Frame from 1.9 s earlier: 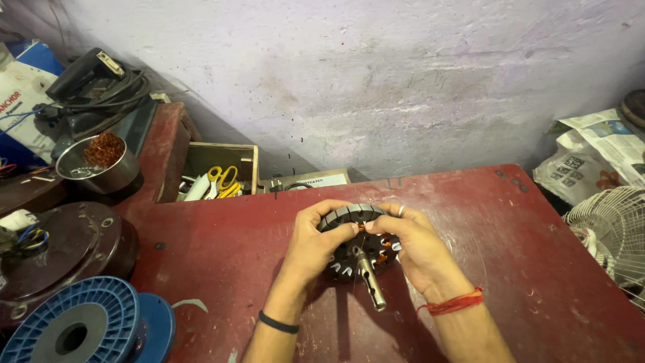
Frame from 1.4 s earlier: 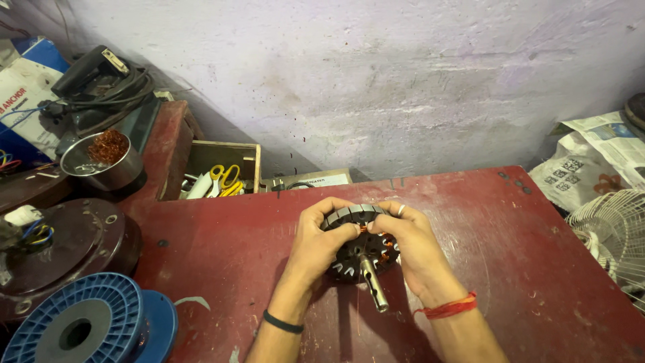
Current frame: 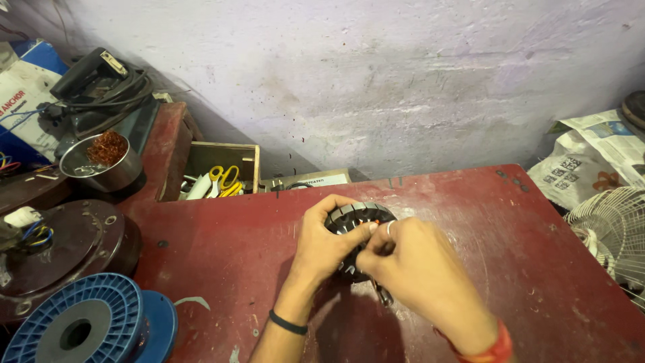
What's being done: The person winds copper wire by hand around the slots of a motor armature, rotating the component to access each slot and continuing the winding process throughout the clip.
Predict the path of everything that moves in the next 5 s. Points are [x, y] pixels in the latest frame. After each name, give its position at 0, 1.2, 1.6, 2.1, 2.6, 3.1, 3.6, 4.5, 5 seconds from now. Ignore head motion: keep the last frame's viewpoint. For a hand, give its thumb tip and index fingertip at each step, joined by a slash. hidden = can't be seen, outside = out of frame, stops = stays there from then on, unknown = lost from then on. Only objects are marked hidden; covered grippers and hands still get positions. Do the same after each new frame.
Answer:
black slotted motor armature with steel shaft: [360, 242] [374, 251] [375, 252] [370, 247] stops
thin copper wire strand: [365, 246] [400, 230] [405, 255] [394, 252] [366, 239] [372, 240] [376, 239] [363, 249] [375, 246]
left hand: [372, 227]/[360, 212] [374, 245]/[386, 218] [374, 247]/[382, 220] [363, 229]/[368, 220] [357, 222]/[364, 217] [364, 234]/[364, 212] [364, 234]/[362, 222] [362, 230]/[361, 205] [370, 240]/[370, 213]
right hand: [366, 253]/[375, 258] [400, 204]/[396, 217] [396, 208]/[393, 217] [397, 211]/[401, 223] [363, 238]/[369, 243] [372, 255]/[370, 244] [382, 240]/[386, 237] [346, 319]/[347, 318] [387, 236]/[387, 202]

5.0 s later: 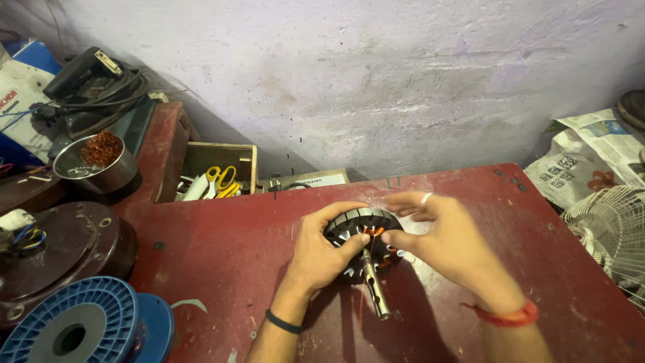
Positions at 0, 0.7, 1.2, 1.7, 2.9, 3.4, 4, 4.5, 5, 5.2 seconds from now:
thin copper wire strand: [371, 245] [358, 272] [354, 274] [354, 249] [402, 252] [406, 256] [389, 264] [369, 244] [376, 243] [376, 239]
left hand: [366, 239]/[366, 211] [357, 226]/[360, 210] [358, 222]/[355, 208] [360, 224]/[354, 205] [376, 247]/[386, 209] [375, 249]/[377, 218] [365, 231]/[362, 219] [358, 232]/[355, 219] [362, 234]/[357, 221] [365, 238]/[357, 224]
right hand: [383, 234]/[383, 200] [377, 224]/[372, 210] [371, 233]/[386, 240] [349, 282]/[344, 280] [394, 204]/[391, 207] [391, 212]/[388, 213] [401, 199]/[405, 203] [367, 260]/[380, 257] [381, 255]/[387, 255] [376, 241]/[384, 244]

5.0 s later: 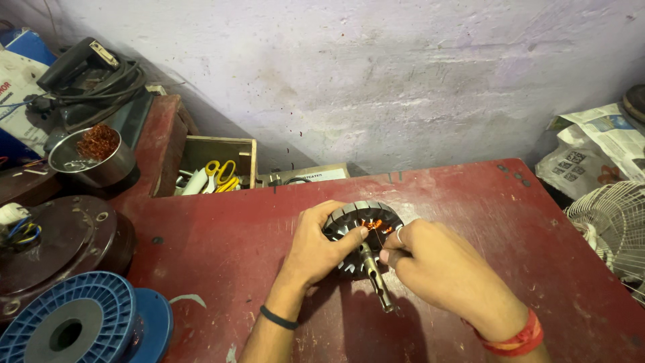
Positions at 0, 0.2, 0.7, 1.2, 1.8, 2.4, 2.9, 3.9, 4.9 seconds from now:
black slotted motor armature with steel shaft: [363, 240] [362, 241] [362, 241] [367, 239] [367, 241] [364, 242] [359, 241] [364, 241] [376, 252]
thin copper wire strand: [379, 240] [380, 236] [379, 241] [375, 240] [373, 240] [366, 241] [364, 238] [360, 254] [403, 246]
left hand: [364, 231]/[359, 218] [368, 235]/[359, 221] [368, 233]/[359, 228] [370, 230]/[364, 208] [367, 226]/[367, 210] [361, 227]/[363, 212] [353, 222]/[355, 213] [372, 225]/[361, 210] [378, 250]/[380, 217]
right hand: [384, 253]/[390, 253] [379, 239]/[387, 241] [389, 255]/[391, 249] [375, 269]/[377, 275] [400, 212]/[406, 188] [381, 229]/[372, 213] [381, 222]/[388, 207] [348, 294]/[351, 296] [393, 211]/[391, 212]

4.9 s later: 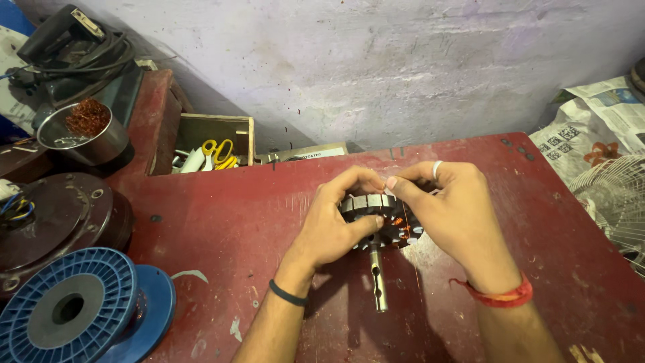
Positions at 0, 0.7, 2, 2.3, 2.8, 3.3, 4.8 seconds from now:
black slotted motor armature with steel shaft: [378, 223] [379, 221] [366, 214] [365, 210] stops
thin copper wire strand: [405, 217] [410, 221] [383, 213] [372, 203] [367, 207] [368, 224] [374, 209]
left hand: [379, 221]/[382, 188] [367, 213]/[379, 194] [369, 201]/[365, 183] [368, 211]/[368, 169] [361, 201]/[361, 173] [353, 189]/[354, 172] [369, 193]/[357, 172]
right hand: [395, 182]/[393, 182] [395, 185]/[390, 189] [394, 235]/[391, 236] [370, 240]/[362, 237] [375, 260]/[371, 251] [377, 191]/[378, 171] [378, 234]/[384, 233]

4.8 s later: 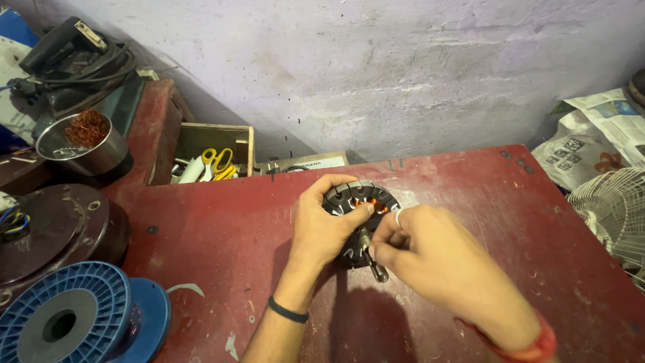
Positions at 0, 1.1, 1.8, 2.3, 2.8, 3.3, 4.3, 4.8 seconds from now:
black slotted motor armature with steel shaft: [361, 223] [381, 232] [376, 231] [371, 233] [366, 233] [364, 233] [359, 228] [358, 228]
thin copper wire strand: [373, 224] [404, 230] [416, 248] [411, 221] [387, 231] [379, 227] [375, 222] [369, 229]
left hand: [368, 207]/[356, 186] [392, 226]/[383, 195] [377, 222]/[382, 202] [370, 221]/[374, 211] [363, 224]/[370, 204] [361, 222]/[365, 205] [362, 224]/[354, 209] [362, 222]/[356, 205]
right hand: [377, 250]/[383, 249] [400, 192]/[398, 196] [401, 195]/[400, 204] [400, 218]/[410, 227] [390, 239]/[398, 243] [388, 235]/[386, 233] [385, 229]/[386, 225] [368, 260]/[374, 259]

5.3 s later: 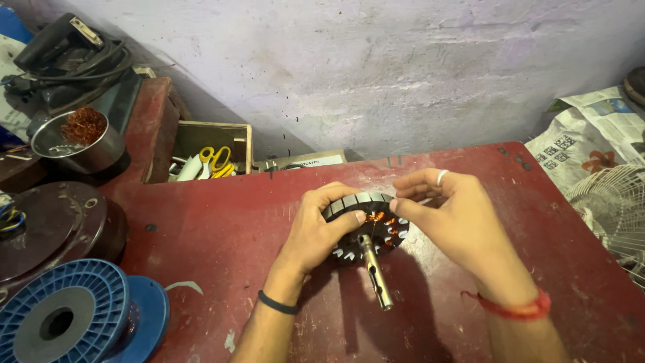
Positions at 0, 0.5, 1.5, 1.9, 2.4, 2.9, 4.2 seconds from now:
black slotted motor armature with steel shaft: [365, 228] [365, 228] [363, 220] [371, 227] [379, 229] [377, 229] [368, 227]
thin copper wire strand: [374, 229] [371, 226] [363, 235] [399, 227] [410, 240] [405, 237] [385, 219]
left hand: [362, 217]/[365, 203] [365, 214]/[363, 197] [371, 212]/[360, 192] [368, 215]/[370, 198] [373, 215]/[383, 186] [365, 214]/[378, 193] [364, 210]/[365, 202]
right hand: [396, 202]/[394, 186] [378, 216]/[372, 204] [358, 280]/[361, 281] [393, 205]/[388, 207] [398, 189]/[397, 195] [398, 191]/[399, 197] [388, 217]/[399, 222]

